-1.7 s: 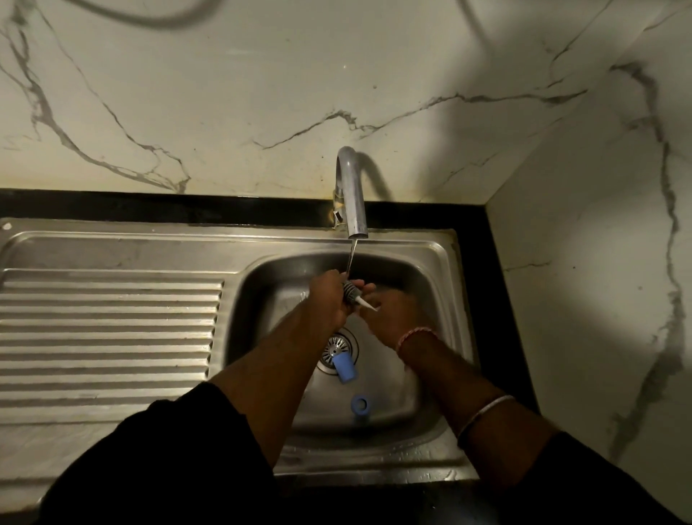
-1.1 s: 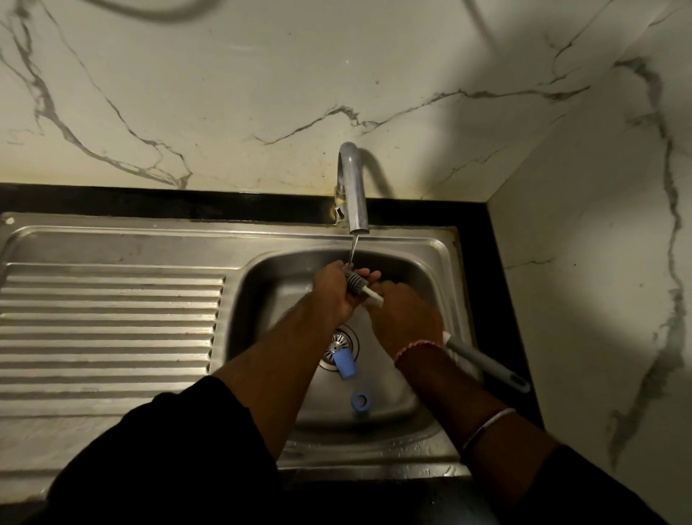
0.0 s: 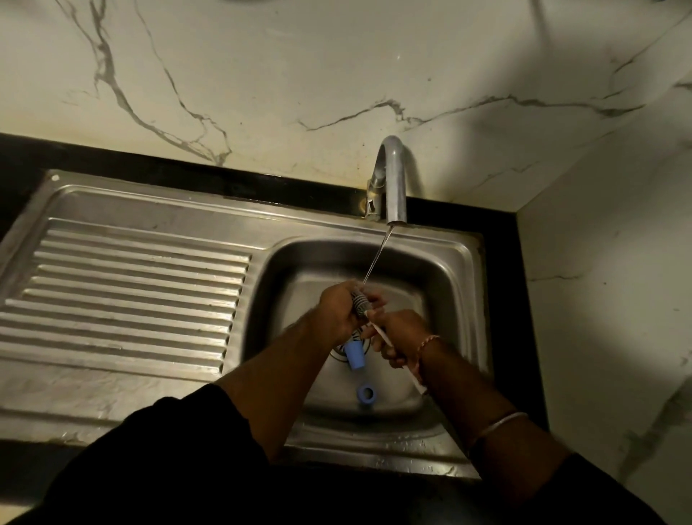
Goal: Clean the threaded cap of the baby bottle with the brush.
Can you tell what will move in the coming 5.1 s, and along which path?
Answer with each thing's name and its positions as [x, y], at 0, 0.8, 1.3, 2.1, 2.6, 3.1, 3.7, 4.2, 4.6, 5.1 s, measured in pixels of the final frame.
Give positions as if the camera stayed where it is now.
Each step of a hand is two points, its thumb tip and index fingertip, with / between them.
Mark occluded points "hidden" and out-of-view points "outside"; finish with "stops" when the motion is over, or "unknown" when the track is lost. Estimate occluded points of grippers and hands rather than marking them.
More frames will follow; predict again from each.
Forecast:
grey and white bottle brush: [407, 366] [437, 344] [404, 369] [431, 342] [422, 358] [427, 355] [443, 343] [422, 361] [448, 333] [433, 335]
small clear bottle nipple cap: [356, 294] [356, 294] [350, 307] [352, 299] [349, 303] [352, 301] [364, 289] [379, 273] [373, 267] [369, 274]
left hand: [358, 287]/[371, 292] [365, 284]/[368, 290] [353, 293]/[362, 301] [350, 280]/[364, 293] [346, 280]/[360, 294] [349, 280]/[365, 293] [364, 267]/[377, 283] [385, 267]/[394, 270] [368, 258]/[387, 266] [370, 267]/[386, 274]
right hand: [370, 310]/[366, 331] [385, 313]/[385, 310] [366, 329]/[367, 343] [383, 324]/[391, 331] [376, 330]/[385, 335] [380, 333]/[390, 343] [392, 310]/[396, 316] [401, 299]/[388, 327] [404, 299]/[405, 302] [400, 300]/[398, 311]

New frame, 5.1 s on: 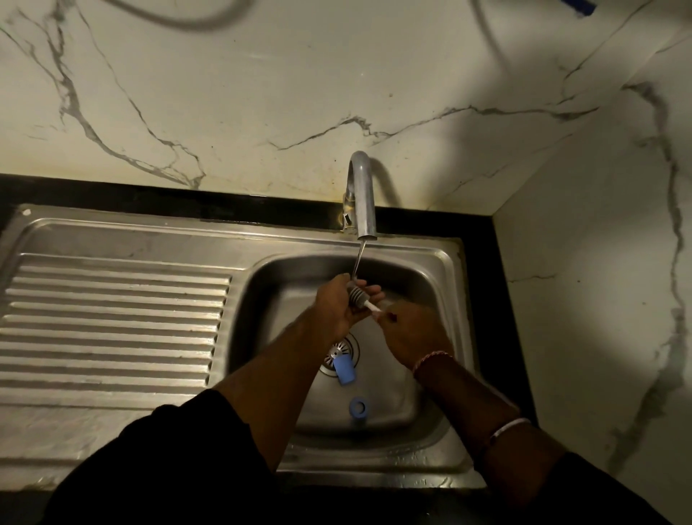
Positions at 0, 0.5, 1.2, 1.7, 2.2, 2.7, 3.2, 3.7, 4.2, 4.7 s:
grey and white bottle brush: [416, 344] [427, 338] [445, 315] [415, 340] [420, 364] [386, 393] [387, 397] [391, 405] [387, 387] [401, 396]
small clear bottle nipple cap: [350, 287] [345, 289] [354, 283] [337, 302] [337, 328] [329, 328] [338, 327] [330, 312] [334, 315] [337, 309]
left hand: [350, 280]/[366, 286] [343, 279]/[362, 280] [357, 278]/[373, 277] [338, 290]/[352, 297] [337, 317]/[353, 320] [328, 315]/[343, 322] [338, 314]/[352, 321] [335, 305]/[345, 315] [333, 306]/[347, 313] [338, 295]/[353, 308]
right hand: [381, 311]/[380, 322] [379, 311]/[383, 316] [395, 296]/[399, 303] [369, 324]/[370, 325] [369, 342]/[382, 347] [351, 356]/[361, 371] [348, 353]/[348, 371] [347, 351]/[348, 370] [354, 339]/[357, 362] [363, 337]/[361, 369]

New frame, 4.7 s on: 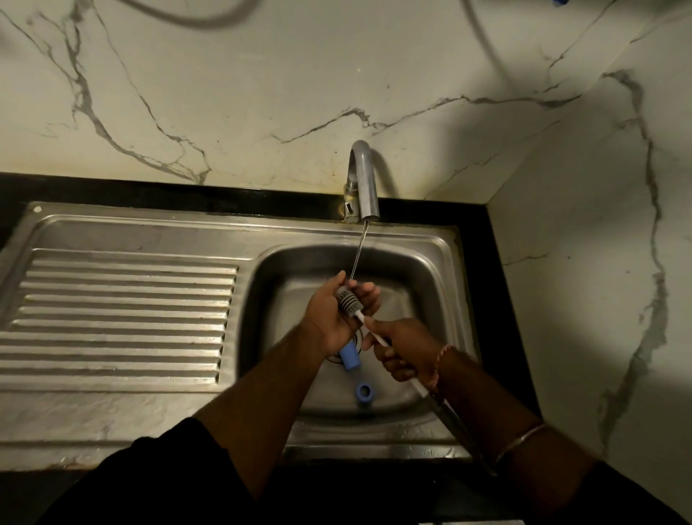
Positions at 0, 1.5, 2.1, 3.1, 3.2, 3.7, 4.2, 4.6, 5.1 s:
grey and white bottle brush: [407, 370] [406, 346] [415, 331] [394, 364] [399, 343] [412, 333] [399, 363] [392, 374] [414, 345]
small clear bottle nipple cap: [343, 292] [366, 264] [355, 269] [344, 282] [340, 295] [338, 303] [338, 317] [338, 285] [333, 314]
left hand: [343, 279]/[358, 291] [371, 256]/[376, 257] [351, 258]/[363, 266] [344, 278]/[358, 282] [342, 281]/[356, 285] [338, 289]/[350, 293] [336, 300]/[348, 304] [341, 271]/[351, 282] [335, 302]/[345, 305]
right hand: [369, 316]/[368, 346] [383, 287]/[375, 317] [384, 294]/[387, 313] [356, 298]/[349, 324] [360, 306]/[363, 319] [362, 315]/[370, 324] [362, 325]/[369, 342] [357, 305]/[351, 328] [353, 326]/[360, 333]

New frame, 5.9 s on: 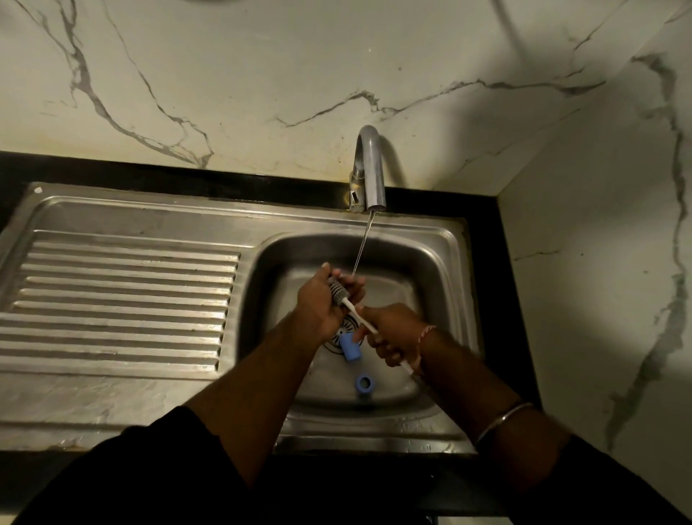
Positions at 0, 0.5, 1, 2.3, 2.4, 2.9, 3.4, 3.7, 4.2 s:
grey and white bottle brush: [398, 355] [394, 351] [406, 353] [410, 328] [406, 331] [421, 345] [415, 370] stops
small clear bottle nipple cap: [332, 283] [328, 271] [339, 276] [351, 247] [349, 271] [327, 278] [310, 342] [327, 260] [339, 255]
left hand: [329, 270]/[342, 277] [325, 261]/[337, 269] [335, 259]/[351, 272] [358, 250]/[361, 261] [349, 265]/[355, 275] [336, 272]/[329, 266] [312, 346]/[301, 345] [324, 255]/[326, 250] [347, 251]/[346, 243]
right hand: [359, 298]/[353, 336] [356, 297]/[351, 330] [367, 299]/[360, 332] [382, 282]/[383, 314] [377, 284]/[380, 317] [384, 307]/[400, 335] [372, 338]/[391, 363] [376, 336]/[395, 364] [383, 336]/[399, 364]

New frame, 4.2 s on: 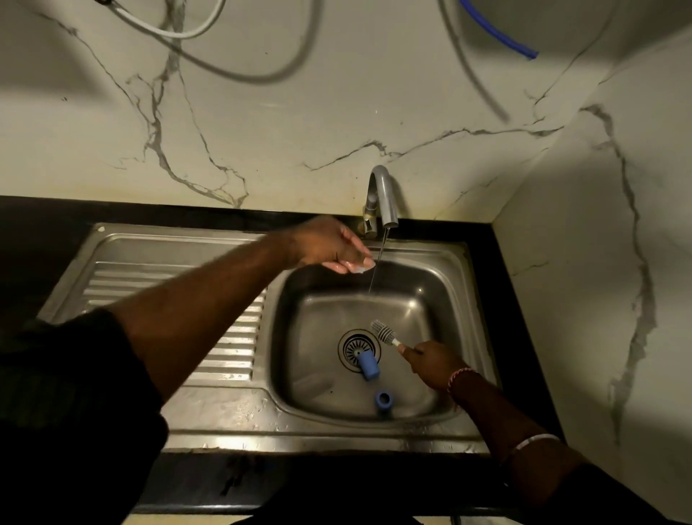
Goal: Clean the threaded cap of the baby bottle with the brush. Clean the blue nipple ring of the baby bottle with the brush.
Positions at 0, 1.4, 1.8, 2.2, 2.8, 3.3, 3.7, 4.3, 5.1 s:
grey and white bottle brush: [435, 375] [268, 343] [259, 340] [302, 342] [408, 409] [422, 402] [436, 419] [431, 411] [428, 337]
small clear bottle nipple cap: [361, 265] [177, 336] stops
blue nipple ring: [384, 401] [384, 401] [384, 401] [384, 401] [384, 401] [384, 401] hidden hidden [375, 271]
left hand: [369, 259]/[367, 255] [179, 334]/[175, 328] [181, 336]/[168, 320] [232, 307]/[226, 300] [363, 363]/[361, 360] [378, 370]/[374, 362] [388, 398]/[377, 394] [384, 387]/[374, 385] [369, 264]/[381, 273]
right hand: [401, 343]/[417, 370] [223, 333]/[240, 342] [215, 332]/[231, 341] [266, 318]/[279, 329] [388, 378]/[395, 380] [395, 368]/[402, 372] [406, 384]/[412, 386] [398, 375]/[405, 380] [406, 298]/[406, 306]

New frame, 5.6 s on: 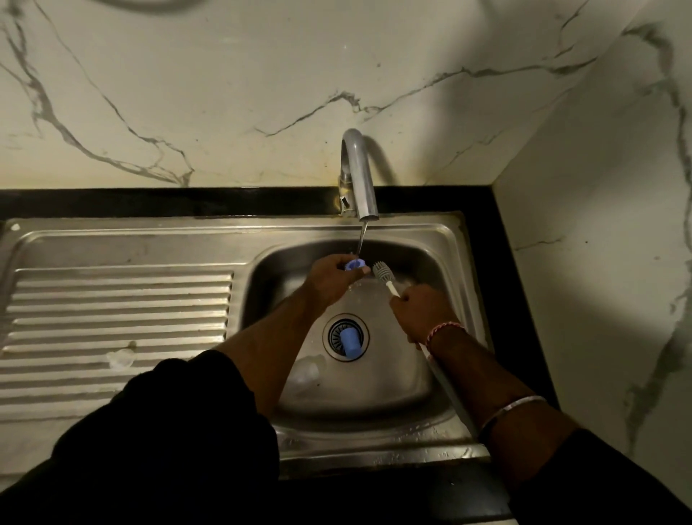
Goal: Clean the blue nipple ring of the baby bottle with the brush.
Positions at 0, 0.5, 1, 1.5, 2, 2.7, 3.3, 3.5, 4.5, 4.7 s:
grey and white bottle brush: [422, 340] [418, 342] [426, 317] [446, 293] [401, 332] [403, 332] [422, 314] [411, 328] [428, 323] [434, 319]
left hand: [365, 269]/[363, 265] [346, 261]/[367, 268] [359, 255]/[366, 270] [365, 258]/[370, 274] [362, 246]/[373, 262] [358, 250]/[369, 267] [353, 244]/[365, 262] [358, 239]/[374, 261] [361, 237]/[367, 262] [372, 249]/[378, 270]
right hand: [393, 298]/[398, 308] [384, 289]/[389, 308] [382, 284]/[384, 291] [391, 277]/[393, 280] [370, 275]/[359, 293] [371, 284]/[358, 303] [387, 290]/[391, 311] [391, 298]/[379, 327] [401, 302]/[410, 323] [398, 299]/[410, 318]

